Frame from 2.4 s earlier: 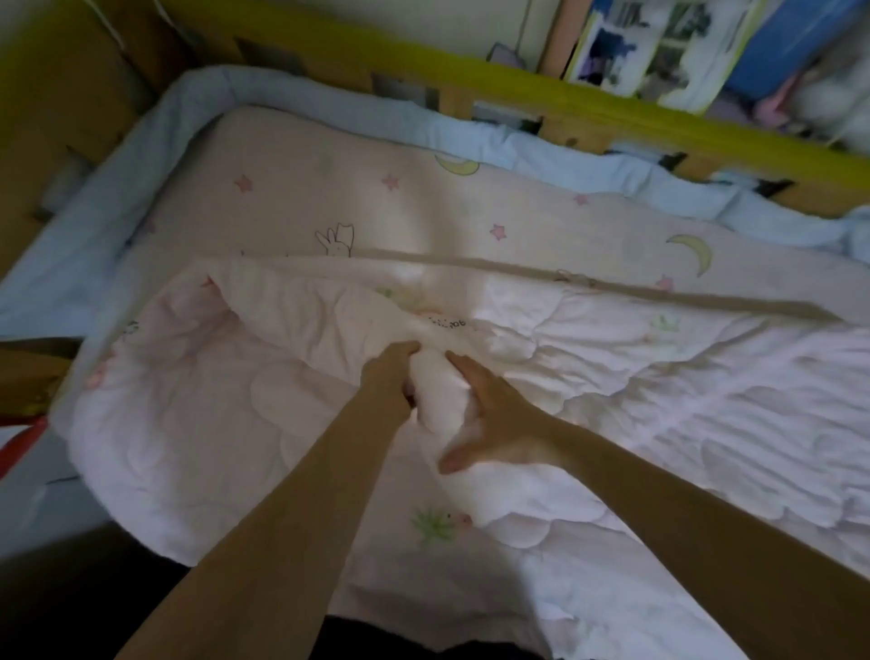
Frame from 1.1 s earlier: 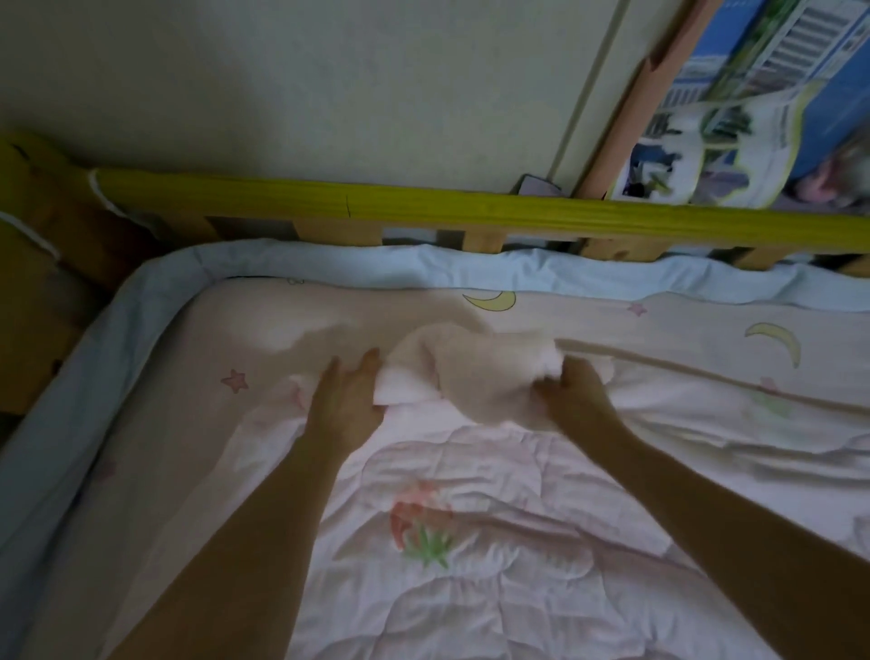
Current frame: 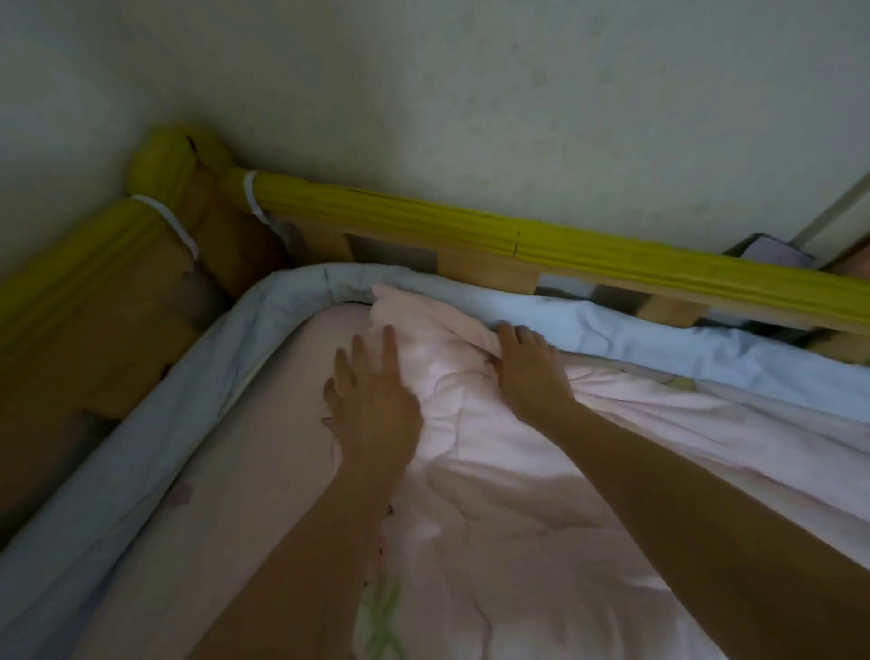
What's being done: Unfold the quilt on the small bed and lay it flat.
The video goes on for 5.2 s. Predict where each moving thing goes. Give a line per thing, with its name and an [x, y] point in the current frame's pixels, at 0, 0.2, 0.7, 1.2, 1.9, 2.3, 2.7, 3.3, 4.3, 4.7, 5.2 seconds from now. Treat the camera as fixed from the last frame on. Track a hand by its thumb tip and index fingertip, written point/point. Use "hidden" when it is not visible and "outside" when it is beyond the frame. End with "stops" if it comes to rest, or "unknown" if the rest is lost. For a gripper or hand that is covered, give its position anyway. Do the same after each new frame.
pink strawberry-print quilt: [544, 510] [550, 512] [576, 510] [826, 640] outside outside outside outside outside outside outside
left hand: [404, 382]/[379, 325] [443, 374]/[429, 320] [439, 373]/[430, 322] [764, 477]/[778, 413] outside outside outside outside outside outside [839, 425]/[787, 408]
right hand: [492, 353]/[501, 328] [534, 372]/[534, 342] [575, 365]/[568, 345] outside outside outside outside outside outside outside outside

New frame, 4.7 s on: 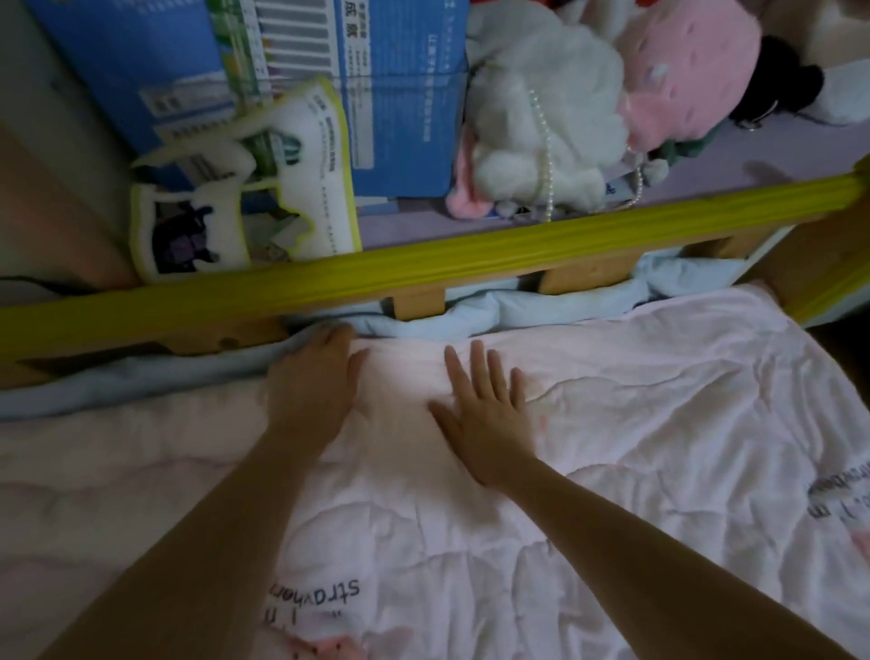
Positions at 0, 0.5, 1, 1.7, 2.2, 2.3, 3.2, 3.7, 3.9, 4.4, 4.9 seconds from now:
pink strawberry-print quilt: [435, 504] [367, 531] [167, 594] outside outside outside outside outside outside outside outside
left hand: [358, 359]/[341, 351] [265, 403]/[237, 402] [74, 447]/[61, 459] outside outside outside outside unknown
right hand: [433, 401]/[452, 348] [414, 399]/[415, 361] [126, 490]/[175, 409] outside outside outside outside unknown

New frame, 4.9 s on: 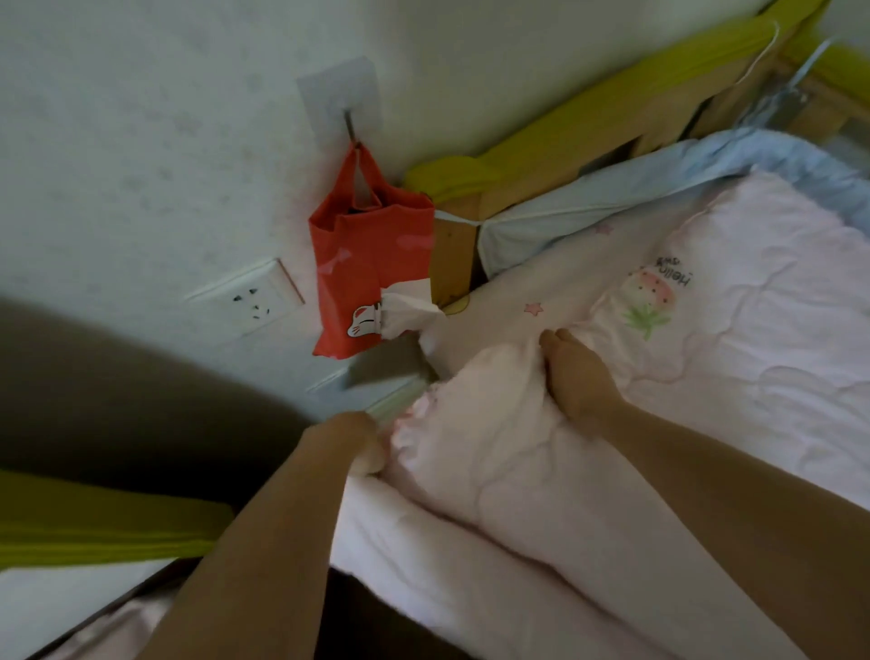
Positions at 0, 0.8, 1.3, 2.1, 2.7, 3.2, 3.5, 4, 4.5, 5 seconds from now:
pink strawberry-print quilt: [639, 422] [758, 384] [779, 329] [802, 351] [737, 397] [712, 410] [814, 501] outside outside outside
left hand: [385, 450]/[374, 447] [692, 277]/[654, 266] [728, 224]/[720, 210] [658, 254]/[622, 243] [561, 341]/[533, 348] [479, 346]/[476, 306] [557, 419]/[547, 401] outside outside outside
right hand: [546, 361]/[544, 357] [789, 263]/[796, 236] [826, 218]/[813, 214] [694, 287]/[707, 261] [563, 314]/[609, 292] [545, 327]/[565, 292] [623, 502]/[618, 475] outside outside outside

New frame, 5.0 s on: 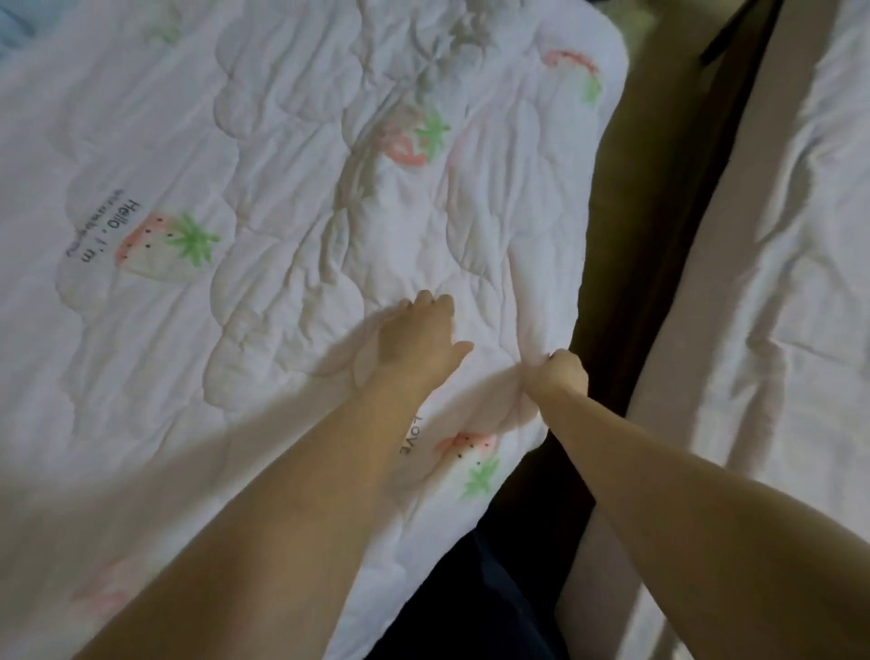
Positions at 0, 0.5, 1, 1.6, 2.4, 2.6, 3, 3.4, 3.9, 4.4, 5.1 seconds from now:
pink strawberry-print quilt: [272, 286] [317, 215] [385, 82] [471, 13] [476, 4] outside [432, 26] outside outside outside [303, 17]
left hand: [471, 342]/[447, 317] [476, 321]/[469, 316] [540, 79]/[540, 30] outside outside outside outside outside outside outside outside
right hand: [535, 372]/[547, 366] [552, 289]/[546, 293] [596, 79]/[605, 78] [665, 54]/[655, 55] [611, 23]/[611, 26] [634, 7]/[621, 11] outside outside outside outside outside

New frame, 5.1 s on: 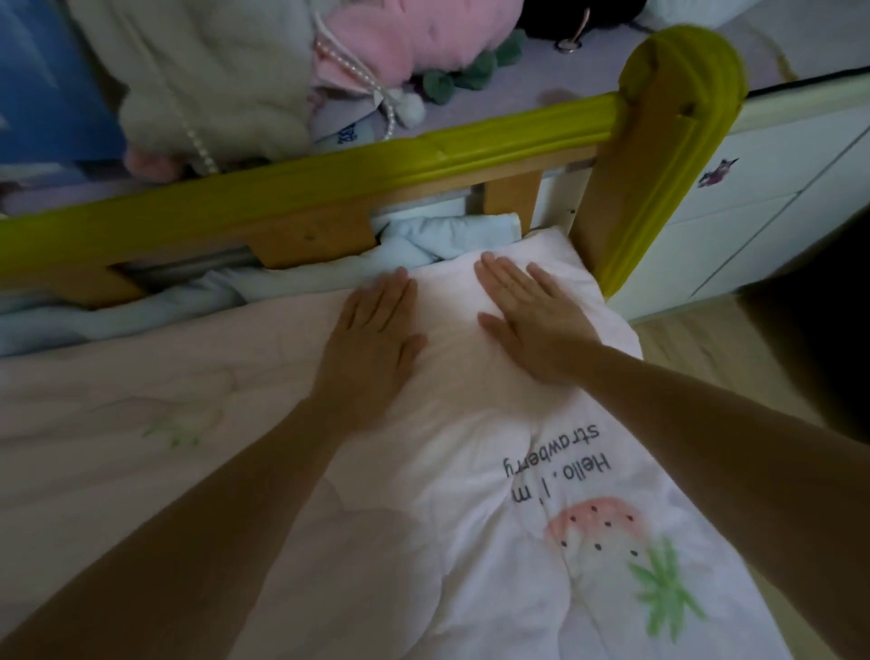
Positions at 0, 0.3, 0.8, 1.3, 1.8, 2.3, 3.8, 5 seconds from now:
pink strawberry-print quilt: [394, 483] [369, 503] [349, 636] outside outside outside outside outside
left hand: [422, 323]/[403, 282] [343, 379]/[332, 331] [413, 525]/[388, 450] outside outside outside outside unknown
right hand: [484, 306]/[485, 259] [451, 382]/[425, 331] [439, 460]/[433, 390] outside outside outside outside outside

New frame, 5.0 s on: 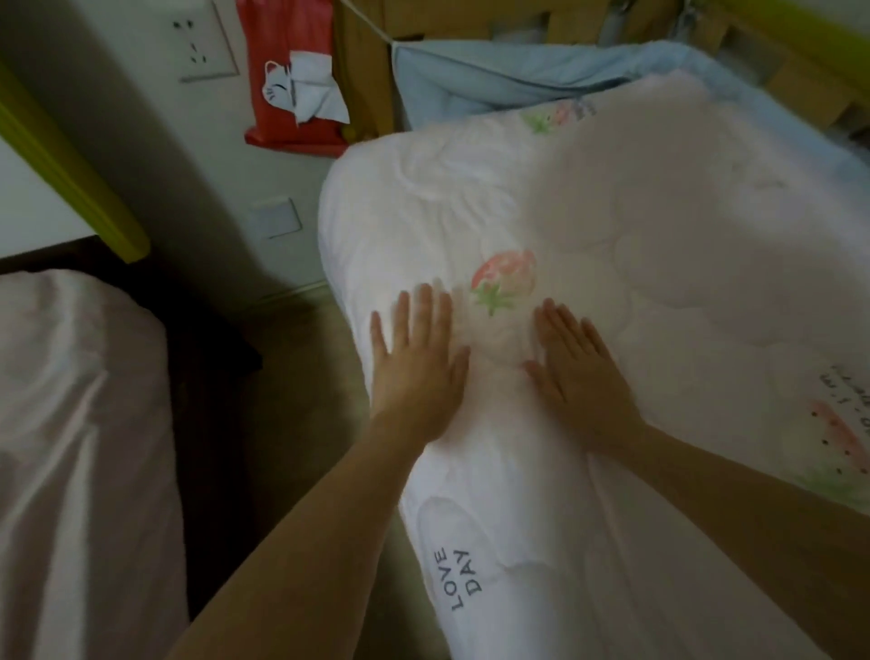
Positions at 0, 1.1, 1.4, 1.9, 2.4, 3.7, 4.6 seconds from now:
pink strawberry-print quilt: [612, 340] [504, 182] [488, 177] [541, 167] [619, 214] [753, 291] [807, 360]
left hand: [460, 337]/[435, 289] [335, 145]/[336, 156] [346, 152]/[330, 164] [444, 151]/[443, 134] [633, 144]/[638, 119] [811, 233]/[839, 211] outside
right hand: [526, 357]/[540, 315] [396, 181]/[414, 152] [374, 185]/[387, 154] [459, 164]/[471, 136] [666, 133]/[680, 117] outside outside

